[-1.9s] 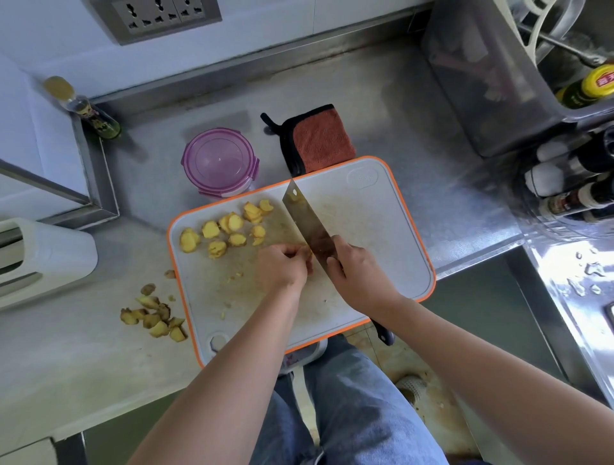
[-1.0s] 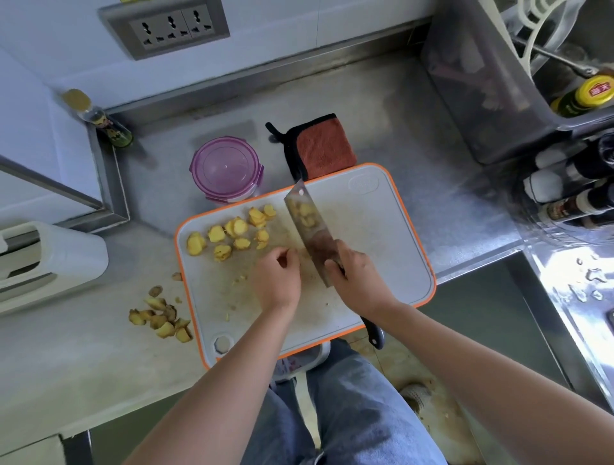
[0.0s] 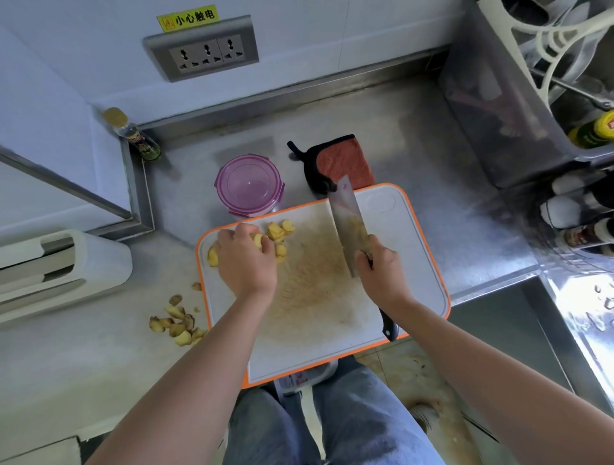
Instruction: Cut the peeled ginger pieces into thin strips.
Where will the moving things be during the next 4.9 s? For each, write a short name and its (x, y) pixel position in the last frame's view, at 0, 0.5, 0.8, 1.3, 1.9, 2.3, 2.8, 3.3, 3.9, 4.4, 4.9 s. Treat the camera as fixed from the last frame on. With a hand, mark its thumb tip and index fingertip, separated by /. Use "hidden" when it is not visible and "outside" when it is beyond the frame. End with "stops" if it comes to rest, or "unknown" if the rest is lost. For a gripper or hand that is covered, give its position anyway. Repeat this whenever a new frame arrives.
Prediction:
cleaver with black handle: (352, 231) (322, 241) (321, 241) (347, 248) (340, 265) (343, 254) (334, 258) (329, 258) (350, 250) (348, 250) (341, 250)
stack of peeled ginger slices: (213, 256) (217, 254) (215, 256) (321, 268) (322, 268) (324, 268) (323, 268) (323, 268) (324, 267) (333, 266) (332, 269)
left hand: (260, 235)/(254, 228) (217, 261)/(211, 247) (221, 257)/(209, 254) (329, 270)/(322, 264) (322, 263)/(316, 266) (323, 262)/(319, 266) (323, 263)/(319, 266) (323, 266)/(319, 267) (324, 264)/(323, 251) (337, 260)/(328, 272) (334, 267)/(328, 273)
right hand: (363, 252)/(361, 252) (337, 262)/(340, 269) (335, 260)/(332, 260) (364, 271)/(370, 278) (363, 287)/(367, 293) (367, 277)/(375, 285) (358, 278)/(358, 279) (353, 280)/(352, 279) (368, 274)/(374, 281) (363, 275)/(369, 282) (363, 273)/(367, 278)

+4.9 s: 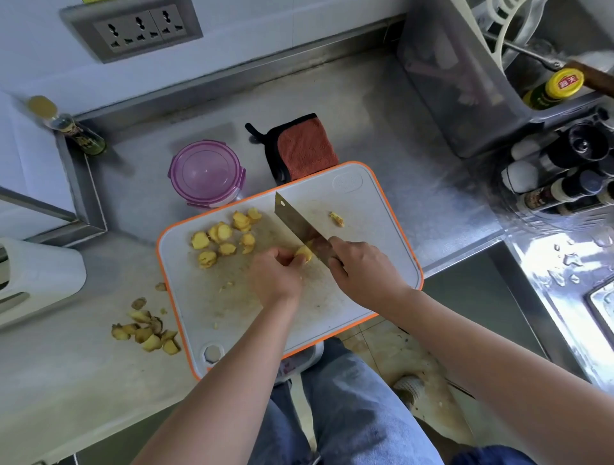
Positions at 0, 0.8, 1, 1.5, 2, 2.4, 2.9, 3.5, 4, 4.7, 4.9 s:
cleaver with black handle: (309, 233) (304, 220) (302, 230) (300, 232) (302, 233) (301, 236) (300, 232) (302, 236) (305, 239) (317, 219) (312, 225)
left hand: (305, 252)/(299, 258) (303, 256)/(300, 259) (304, 253)/(301, 258) (302, 254)/(302, 257) (303, 253)/(301, 257) (302, 256)/(301, 256) (301, 255)/(299, 259) (302, 255)/(300, 260) (309, 254)/(305, 256) (313, 254)/(312, 257) (311, 256)/(312, 257)
right hand: (333, 254)/(338, 259) (326, 245)/(331, 251) (324, 250)/(326, 253) (321, 254)/(326, 257) (323, 254)/(328, 258) (322, 258)/(326, 258) (323, 254)/(329, 260) (322, 261)/(326, 261) (326, 263)/(328, 260) (335, 241)/(338, 242) (332, 250)/(339, 254)

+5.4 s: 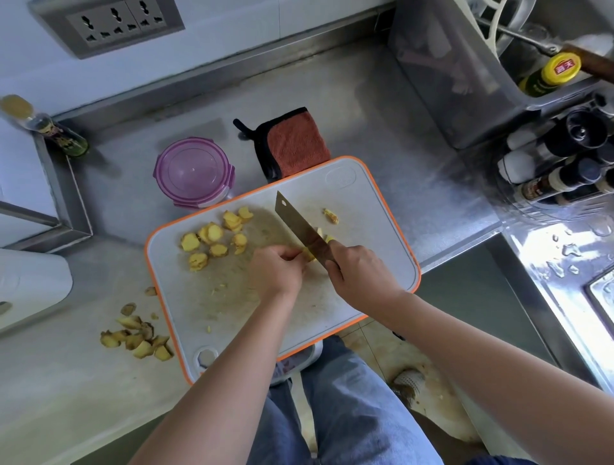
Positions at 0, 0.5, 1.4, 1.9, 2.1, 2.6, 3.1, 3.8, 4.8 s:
cleaver with black handle: (307, 233) (305, 219) (304, 222) (302, 229) (304, 235) (301, 220) (304, 234) (302, 236) (316, 214)
stack of peeled ginger slices: (308, 253) (308, 255) (308, 255) (308, 255) (319, 241) (309, 258) (324, 239) (322, 238) hidden
right hand: (329, 257)/(332, 259) (324, 245)/(332, 252) (321, 245)/(327, 249) (322, 256)/(326, 253) (322, 260)/(326, 258) (317, 246)/(321, 245) (322, 260)/(329, 261) (319, 262)/(326, 265) (327, 237)/(333, 240)

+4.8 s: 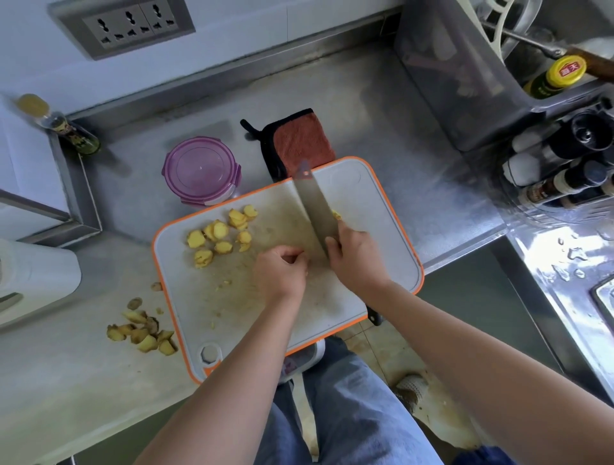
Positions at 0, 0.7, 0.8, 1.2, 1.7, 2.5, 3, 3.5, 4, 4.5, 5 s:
cleaver with black handle: (319, 213) (339, 215) (318, 229) (333, 264) (332, 241) (304, 214) (303, 214) (311, 209) (318, 225) (309, 233) (301, 235)
stack of peeled ginger slices: hidden hidden (341, 218) (345, 233) (346, 216) stops
stack of peeled ginger slices: (237, 219) (237, 219) (237, 219) (237, 219) (237, 219) (237, 219) (238, 218) (262, 210) (285, 259) (293, 256) (294, 257)
left hand: (303, 255)/(307, 252) (279, 260)/(287, 259) (278, 261)/(284, 260) (264, 266)/(273, 260) (265, 266)/(272, 261) (231, 215)/(223, 212) (236, 218)/(230, 214) (265, 209)/(255, 209) (292, 263)/(280, 252) (291, 265)/(286, 254) (293, 262)/(286, 257)
right hand: (331, 236)/(336, 240) (350, 233)/(353, 245) (338, 247)/(338, 254) (357, 271)/(369, 273) (348, 249)/(356, 255) (315, 229)/(324, 237) (313, 230)/(324, 242) (321, 227)/(329, 238) (331, 244)/(347, 257) (325, 254)/(326, 257) (326, 251)/(333, 256)

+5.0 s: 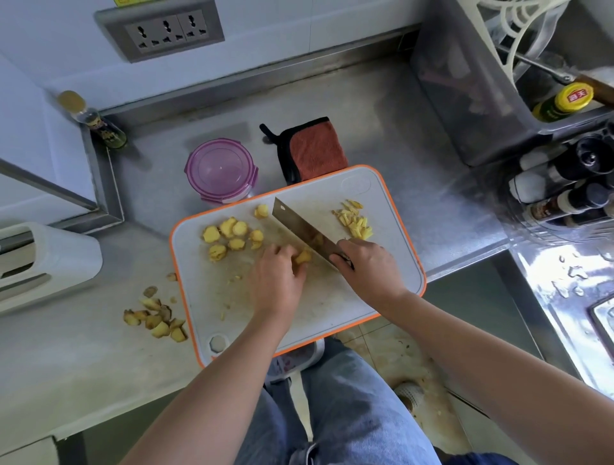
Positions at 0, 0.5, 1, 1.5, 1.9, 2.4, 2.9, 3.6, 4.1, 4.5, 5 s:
cleaver with black handle: (311, 237) (315, 239) (314, 238) (311, 237) (310, 234) (312, 242) (310, 224) (303, 236) (306, 233) (307, 242) (303, 232)
right hand: (334, 253)/(340, 258) (339, 254)/(349, 263) (332, 257)/(340, 263) (328, 258)/(334, 264) (328, 256)/(337, 265) (330, 264)/(338, 273) (325, 249)/(330, 256) (321, 260)/(327, 267) (323, 259)/(328, 266) (324, 266)/(328, 274) (319, 257)/(325, 264)

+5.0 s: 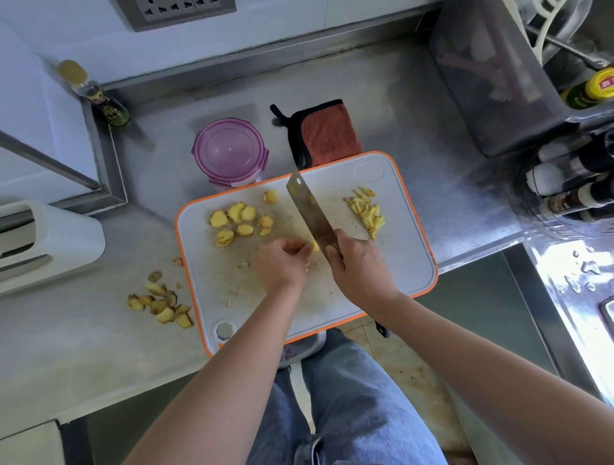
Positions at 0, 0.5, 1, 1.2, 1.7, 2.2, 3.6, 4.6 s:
cleaver with black handle: (315, 219) (317, 230) (324, 214) (324, 215) (319, 233) (315, 222) (312, 226) (341, 208)
right hand: (331, 245)/(338, 252) (331, 256)/(337, 262) (337, 239)/(342, 247) (338, 241)/(345, 251) (333, 261)/(336, 261) (330, 250)/(334, 256) (325, 255)/(330, 256) (351, 233)/(354, 245)

